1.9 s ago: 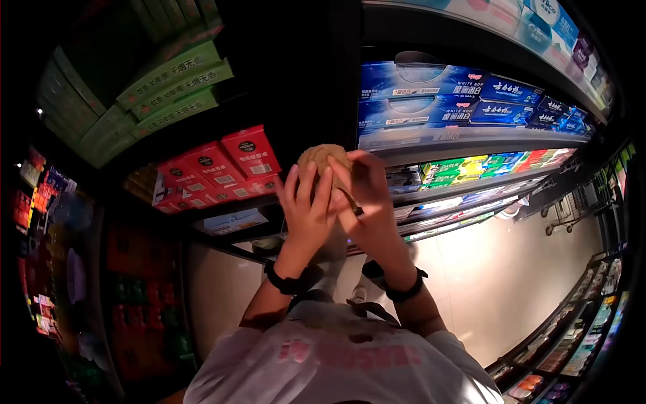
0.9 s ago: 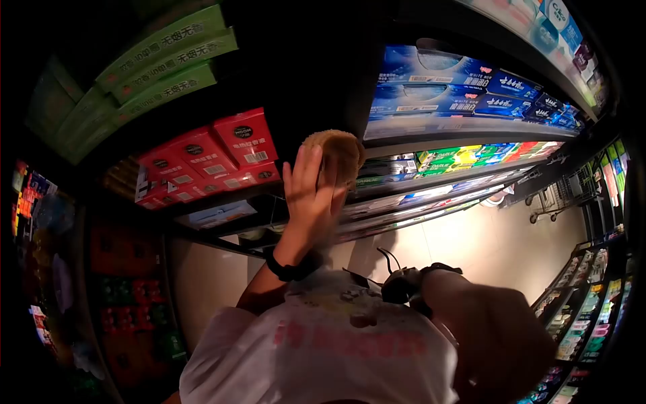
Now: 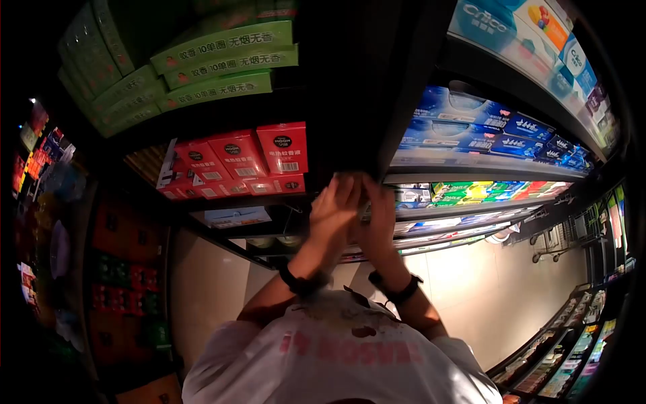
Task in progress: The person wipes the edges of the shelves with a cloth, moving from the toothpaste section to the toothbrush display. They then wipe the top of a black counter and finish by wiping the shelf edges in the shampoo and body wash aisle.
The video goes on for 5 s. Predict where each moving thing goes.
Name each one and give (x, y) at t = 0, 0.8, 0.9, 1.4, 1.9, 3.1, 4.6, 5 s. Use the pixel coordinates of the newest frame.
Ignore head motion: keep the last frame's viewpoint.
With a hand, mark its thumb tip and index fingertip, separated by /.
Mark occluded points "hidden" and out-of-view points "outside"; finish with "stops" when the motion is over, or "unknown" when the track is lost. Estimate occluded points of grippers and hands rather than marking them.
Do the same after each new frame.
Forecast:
tan cleaning cloth: (357, 182) (354, 83) (359, 68) (374, 88) (452, 91) (404, 205) (396, 238) (402, 223)
left hand: (356, 209)/(354, 181) (371, 145)/(360, 92) (373, 127)/(366, 79) (386, 140)/(383, 97) (482, 127)/(506, 96) (409, 223)/(404, 169) (386, 235)/(410, 199) (378, 201)/(380, 184)
right hand: (352, 208)/(364, 178) (372, 123)/(364, 85) (374, 109)/(373, 69) (390, 134)/(391, 96) (476, 111)/(505, 89) (428, 206)/(430, 207) (453, 235)/(406, 206) (408, 234)/(415, 197)

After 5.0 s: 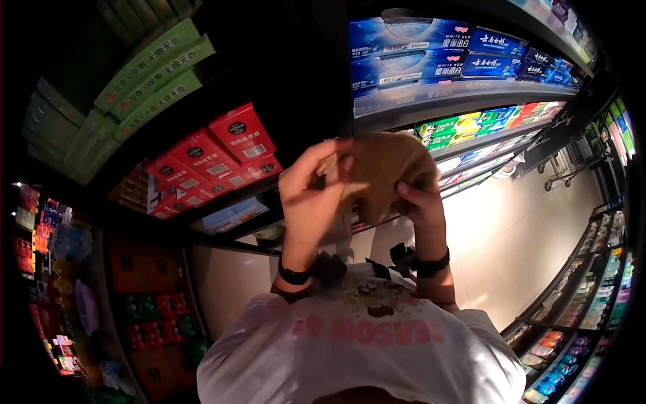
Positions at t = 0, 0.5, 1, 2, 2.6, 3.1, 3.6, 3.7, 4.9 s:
tan cleaning cloth: (384, 174) (381, 174) (398, 180) (410, 179) (407, 185) (317, 103) (326, 123) (315, 73) (324, 155)
left hand: (347, 157)/(343, 138) (333, 140)/(344, 120) (383, 171)/(371, 134) (369, 175)/(361, 153) (355, 172)/(357, 163) (279, 136)/(270, 132) (313, 145)/(309, 122) (304, 114)/(298, 81) (313, 168)/(306, 154)
right hand: (397, 185)/(395, 144) (405, 181)/(395, 149) (448, 181)/(418, 150) (460, 167)/(445, 161) (451, 162)/(454, 151) (345, 125)/(349, 69) (318, 153)/(315, 127) (313, 121)/(308, 95) (319, 177)/(318, 156)

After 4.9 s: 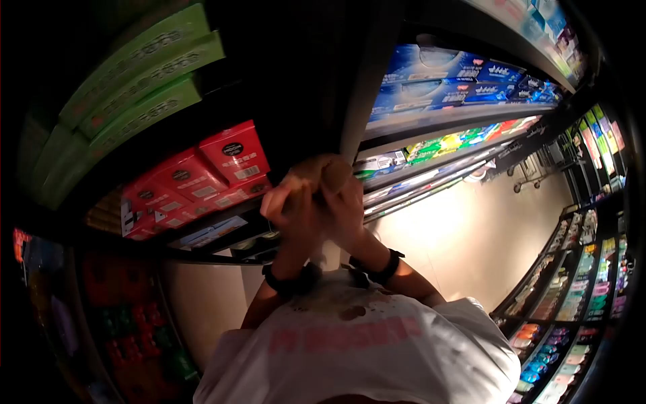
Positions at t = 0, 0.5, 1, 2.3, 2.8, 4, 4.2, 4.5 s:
tan cleaning cloth: (321, 177) (367, 147) (475, 123) (467, 123) (515, 114) (510, 130) (510, 141) (516, 150)
left hand: (308, 189)/(305, 176) (378, 174)/(363, 143) (473, 143)/(469, 119) (463, 142)/(463, 118) (519, 127)/(517, 113) (507, 137)/(514, 126) (504, 143)/(511, 136) (511, 154)/(514, 118)
right hand: (314, 198)/(314, 177) (376, 167)/(376, 137) (477, 143)/(473, 118) (475, 139)/(475, 121) (518, 127)/(514, 113) (510, 141)/(515, 129) (513, 142)/(525, 126) (508, 143)/(509, 127)

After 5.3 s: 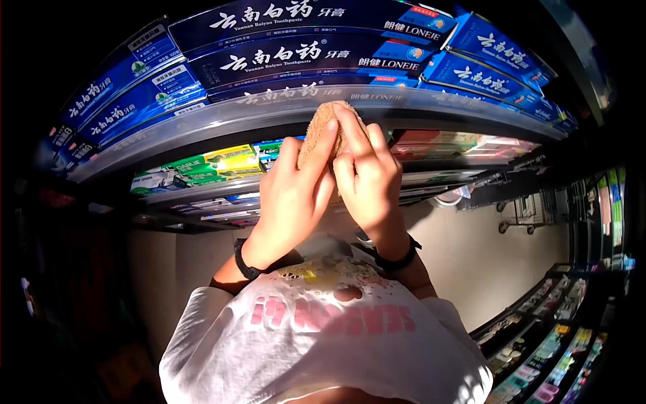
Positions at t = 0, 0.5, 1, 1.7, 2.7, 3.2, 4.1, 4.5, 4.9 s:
tan cleaning cloth: (325, 133) (412, 146) (341, 144) (365, 136) (485, 137) (534, 147) (455, 134) (421, 132) (333, 135)
left hand: (326, 167)/(334, 122) (405, 175)/(417, 136) (345, 166)/(326, 110) (367, 155)/(354, 103) (480, 153)/(486, 117) (532, 157)/(535, 133) (448, 153)/(451, 113) (424, 148)/(411, 107) (328, 153)/(314, 111)
right hand: (342, 148)/(339, 107) (423, 148)/(423, 112) (349, 147)/(338, 104) (372, 141)/(366, 106) (483, 142)/(489, 115) (536, 150)/(537, 131) (452, 137)/(453, 108) (422, 138)/(417, 108) (331, 143)/(328, 105)

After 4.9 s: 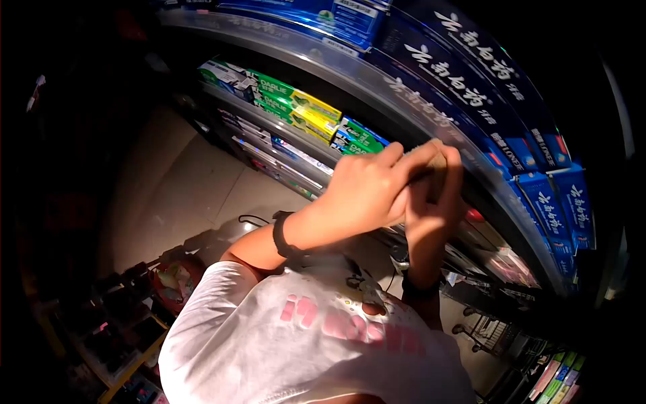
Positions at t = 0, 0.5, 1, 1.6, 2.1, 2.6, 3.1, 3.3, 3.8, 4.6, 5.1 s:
tan cleaning cloth: (432, 168) (244, 127) (283, 146) (383, 221) (438, 256) (433, 264) (470, 293) (483, 301) (486, 298) (484, 301) (518, 306)
left hand: (417, 178)/(436, 140) (247, 139)/(239, 108) (281, 154)/(283, 130) (384, 215)/(390, 196) (442, 253)/(450, 237) (441, 251)/(446, 237) (481, 281)/(486, 267) (492, 292)/(497, 279) (494, 293)/(501, 282) (495, 294)/(505, 282) (512, 309)/(526, 300)
right hand: (423, 172)/(445, 143) (248, 133)/(242, 104) (288, 149)/(290, 129) (391, 212)/(393, 192) (445, 249)/(449, 234) (447, 248)/(450, 236) (484, 278)/(488, 266) (495, 288)/(500, 277) (496, 291)/(503, 281) (494, 291)/(503, 283) (515, 308)/(525, 301)

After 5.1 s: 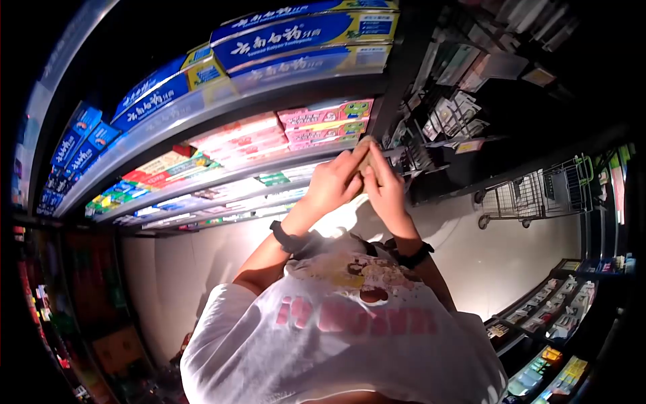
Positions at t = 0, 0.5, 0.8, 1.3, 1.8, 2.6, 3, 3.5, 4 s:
tan cleaning cloth: (364, 160) (389, 125) (392, 105) (400, 92) (404, 90) (399, 66) (400, 59) (412, 49) (412, 42)
left hand: (357, 173)/(366, 140) (383, 132)/(390, 93) (381, 110)/(400, 65) (388, 104)/(404, 59) (392, 101)/(409, 49) (395, 101)/(399, 49) (397, 91)/(404, 43) (401, 80)/(405, 32) (406, 75)/(409, 26)
right hand: (368, 165)/(373, 141) (393, 125)/(398, 94) (401, 100)/(405, 69) (408, 97)/(412, 60) (412, 90)/(414, 52) (406, 83)/(412, 41) (408, 80)/(414, 36) (416, 69)/(426, 23) (416, 63)/(427, 19)

